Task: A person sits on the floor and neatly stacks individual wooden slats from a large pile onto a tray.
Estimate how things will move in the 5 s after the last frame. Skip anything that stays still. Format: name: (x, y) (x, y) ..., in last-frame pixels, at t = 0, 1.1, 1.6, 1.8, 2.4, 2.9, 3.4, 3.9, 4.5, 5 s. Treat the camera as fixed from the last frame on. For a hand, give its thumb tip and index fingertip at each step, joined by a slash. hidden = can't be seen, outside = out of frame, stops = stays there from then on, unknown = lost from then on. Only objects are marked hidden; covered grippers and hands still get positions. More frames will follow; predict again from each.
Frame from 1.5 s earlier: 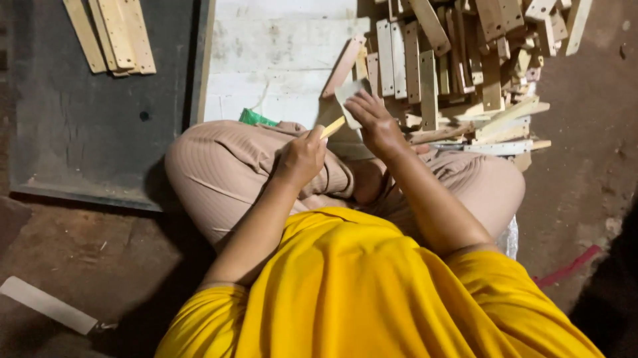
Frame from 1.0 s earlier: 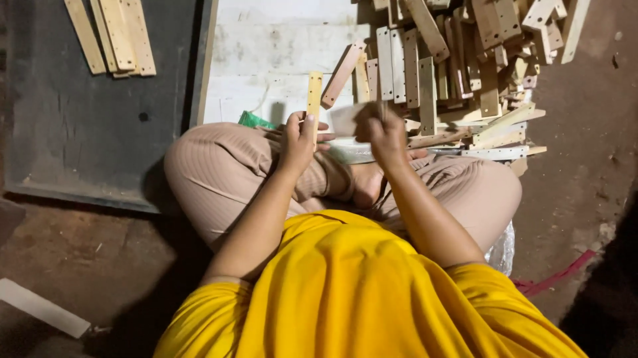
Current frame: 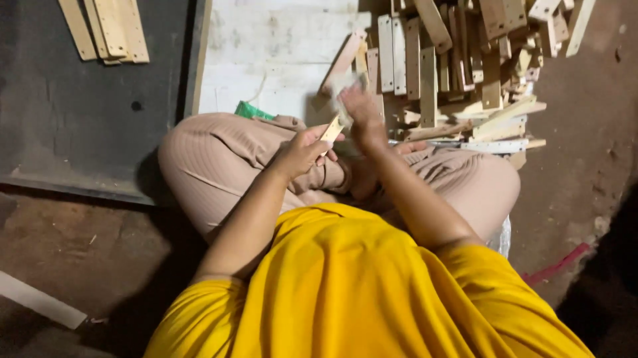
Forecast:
sandpaper sheet: (346, 94) (334, 115) (353, 82) (339, 100) (352, 87) (356, 94) (329, 110) (324, 110) (182, 50) (277, 87)
yellowish wooden slat: (333, 129) (325, 135) (342, 123) (335, 128) (334, 130) (331, 125) (324, 134) (314, 135) (80, 59) (85, 7)
tan wooden slat: (78, 25) (78, 25) (78, 25) (78, 25) (78, 25) (78, 25) (78, 25) (78, 25) (78, 25) (62, 10)
left hand: (329, 143)/(335, 125) (317, 127)/(324, 126) (337, 137)/(334, 117) (335, 143)/(330, 125) (322, 126)/(343, 143) (322, 123)/(327, 141) (331, 140)/(323, 146) (317, 142)/(317, 135) (117, 86)/(118, 87) (119, 25)/(85, 21)
right hand: (352, 113)/(346, 94) (344, 126)/(328, 106) (370, 112)/(344, 86) (361, 123)/(338, 102) (356, 106)/(343, 95) (362, 114)/(342, 92) (359, 134)/(328, 113) (350, 133)/(318, 111) (223, 87)/(188, 58) (293, 111)/(274, 87)

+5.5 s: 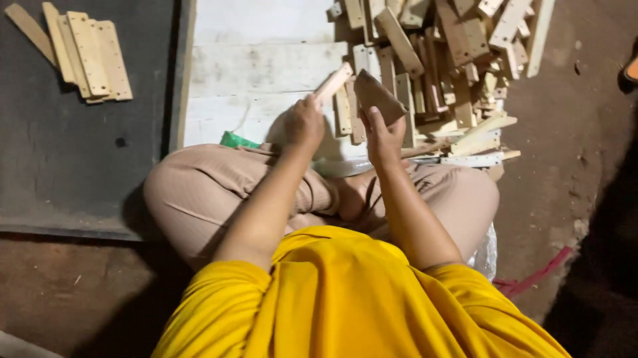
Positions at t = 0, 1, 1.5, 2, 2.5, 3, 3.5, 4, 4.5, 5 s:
sandpaper sheet: (377, 97) (327, 121) (315, 132) (337, 111) (326, 139) (329, 131) (327, 142) (337, 114) (321, 137) (337, 116)
pinkish wooden slat: (330, 87) (311, 135) (313, 145) (326, 143) (313, 150) (330, 113) (319, 146) stops
left hand: (319, 111)/(312, 100) (310, 148)/(301, 138) (320, 156)/(311, 160) (320, 157)/(326, 166) (307, 142)/(317, 157) (291, 122)/(308, 120) (318, 145)/(316, 142) (319, 157)/(321, 158) (312, 158)/(315, 147) (320, 155)/(316, 142)
right hand: (374, 108)/(385, 100) (338, 136)/(318, 113) (338, 135)/(311, 117) (336, 122)/(330, 106) (317, 148)/(315, 126) (335, 136)/(331, 132) (346, 161)/(320, 125) (342, 127)/(326, 107) (329, 149)/(306, 132) (349, 130)/(326, 115)

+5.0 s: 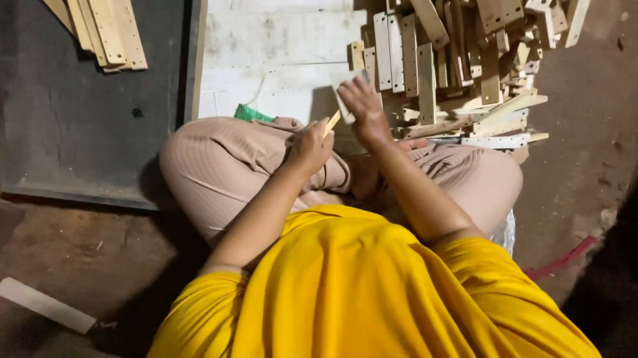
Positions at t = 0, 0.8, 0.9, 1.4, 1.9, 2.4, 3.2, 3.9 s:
sandpaper sheet: (349, 93) (354, 93) (330, 111) (365, 76) (328, 108) (251, 56) (341, 125) (419, 82)
yellowish wooden slat: (80, 18) (80, 18) (80, 18) (80, 18) (80, 18) (56, 11) (36, 5) (60, 22)
pinkish wooden slat: (332, 121) (335, 118) (335, 103) (337, 109) (330, 104) (119, 40) (66, 9) (80, 19)
tan wooden slat: (58, 13) (58, 13) (58, 13) (58, 13) (58, 13) (58, 13) (15, 11) (43, 21)
left hand: (331, 134)/(328, 122) (334, 136)/(333, 135) (329, 136)/(326, 136) (322, 128)/(318, 125) (314, 120)/(309, 110) (151, 77)/(142, 72) (96, 38)/(45, 25) (362, 94)/(347, 81)
right hand: (361, 108)/(338, 91) (360, 106)/(348, 83) (332, 135)/(324, 115) (369, 96)/(351, 78) (316, 133)/(316, 111) (262, 78)/(234, 50) (343, 136)/(335, 123) (409, 87)/(414, 85)

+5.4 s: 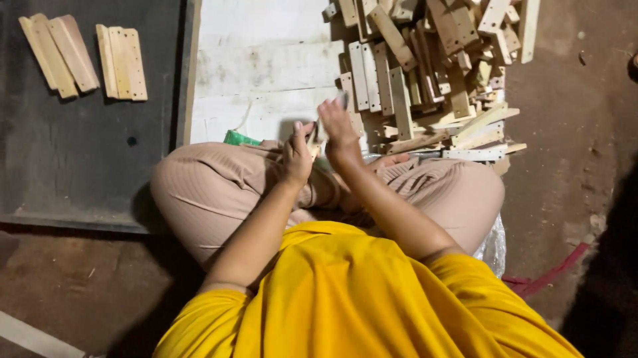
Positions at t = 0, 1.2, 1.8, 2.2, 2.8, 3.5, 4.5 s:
sandpaper sheet: (334, 114) (314, 131) (347, 97) (323, 136) (320, 135) (353, 110) (348, 117)
pale cream wooden slat: (315, 142) (320, 124) (328, 131) (317, 155) (316, 117) (313, 125) (324, 140)
left hand: (294, 121)/(312, 125) (304, 136)/(308, 137) (319, 132)/(327, 139) (318, 139)/(325, 153) (306, 126)/(314, 141) (322, 121)/(320, 124) (326, 130)/(328, 142)
right hand: (335, 134)/(321, 106) (304, 168)/(306, 136) (353, 108)/(344, 86) (321, 122)/(308, 130) (321, 162)/(314, 140) (357, 124)/(354, 98) (361, 132)/(338, 102)

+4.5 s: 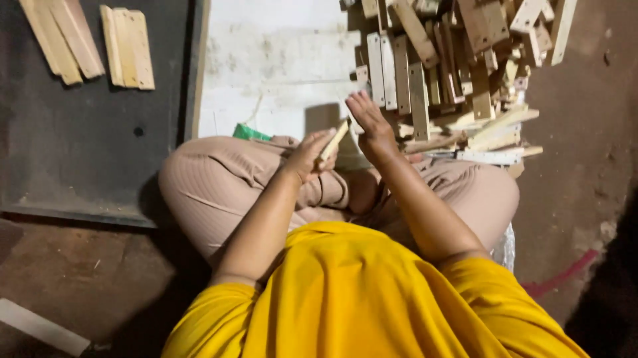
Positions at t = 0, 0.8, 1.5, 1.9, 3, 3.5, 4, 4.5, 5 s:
sandpaper sheet: (357, 114) (328, 127) (343, 107) (351, 112) (334, 133) (348, 110) (332, 138) (339, 116) (329, 124)
pale cream wooden slat: (335, 140) (333, 117) (327, 129) (331, 108) (343, 118) (332, 127) (333, 122) (325, 117) (315, 132)
left hand: (334, 128)/(336, 139) (329, 141)/(328, 144) (331, 146)/(330, 154) (328, 125)/(330, 128) (329, 143)/(331, 133) (332, 142)/(332, 127) (325, 140)/(325, 124) (325, 136)/(311, 112) (322, 140)/(327, 136)
right hand: (369, 130)/(347, 99) (334, 148)/(321, 129) (356, 133)/(332, 112) (355, 120)/(351, 99) (342, 147)/(320, 129) (361, 122)/(342, 103) (337, 159)/(322, 128) (351, 126)/(331, 110) (338, 139)/(320, 117)

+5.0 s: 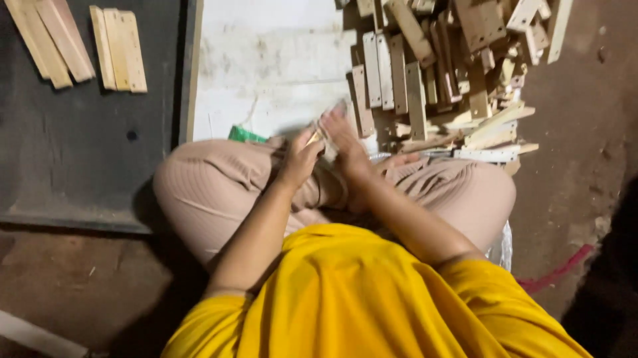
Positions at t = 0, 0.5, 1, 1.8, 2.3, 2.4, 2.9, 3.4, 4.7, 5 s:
sandpaper sheet: (330, 127) (311, 84) (303, 132) (400, 119) (407, 107) (403, 108) (372, 111) (321, 150) (315, 135) (314, 149)
pale cream wooden slat: (316, 136) (285, 123) (108, 50) (65, 57) stops
whitish wooden slat: (372, 70) (372, 70) (372, 70) (372, 70) (342, 66) (334, 80) (346, 115) (325, 142) (319, 123) (321, 124)
beige wooden slat: hidden hidden hidden hidden (347, 69) (344, 82) (340, 77) stops
left hand: (323, 144)/(327, 139) (285, 142)/(286, 125) (142, 72)/(111, 48) (367, 82)/(351, 73) (337, 67)/(334, 63) (328, 76)/(326, 78) (336, 140)/(339, 122) (297, 128)/(318, 138) (306, 132)/(311, 136) (307, 128)/(317, 132)
right hand: (339, 142)/(321, 121) (328, 96)/(296, 82) (321, 140)/(293, 128) (395, 130)/(403, 116) (410, 124)/(413, 120) (404, 114)/(409, 108) (367, 138)/(377, 108) (332, 155)/(315, 147) (313, 162)/(310, 136) (323, 157)/(308, 135)

